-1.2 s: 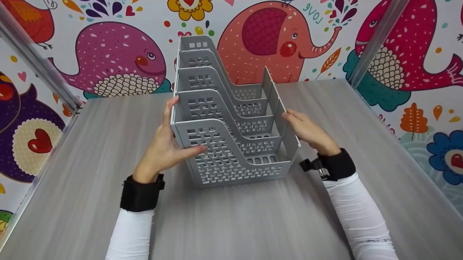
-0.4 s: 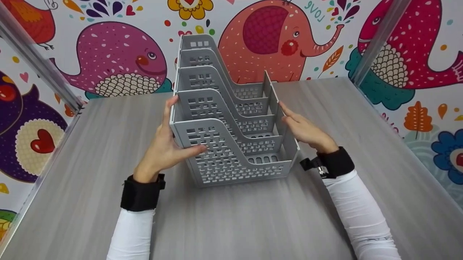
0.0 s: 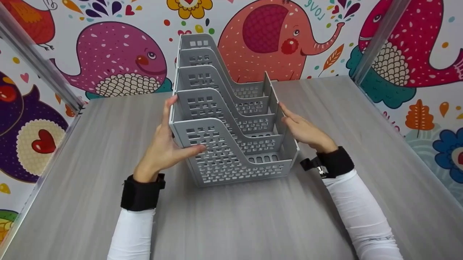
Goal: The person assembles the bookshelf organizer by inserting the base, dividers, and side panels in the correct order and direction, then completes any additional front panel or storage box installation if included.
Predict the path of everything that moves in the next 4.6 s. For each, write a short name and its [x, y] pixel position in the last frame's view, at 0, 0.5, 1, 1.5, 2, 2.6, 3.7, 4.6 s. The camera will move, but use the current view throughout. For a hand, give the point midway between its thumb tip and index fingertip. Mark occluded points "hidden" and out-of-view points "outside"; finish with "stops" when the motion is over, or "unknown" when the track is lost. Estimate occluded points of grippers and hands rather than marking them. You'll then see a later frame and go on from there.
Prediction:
gray slotted file organizer: [226, 121] [225, 120] [225, 120] [224, 120] [227, 120] [226, 119] [225, 116] [223, 105]
gray plastic front panel: [280, 118] [278, 119] [278, 120] [277, 120] [280, 125] [280, 124] [279, 123] [268, 136]
left hand: [192, 127] [192, 127] [192, 126] [192, 126] [193, 126] [193, 126] [187, 122] [176, 143]
right hand: [280, 114] [279, 119] [278, 121] [277, 123] [266, 104] [264, 103] [265, 103] [271, 123]

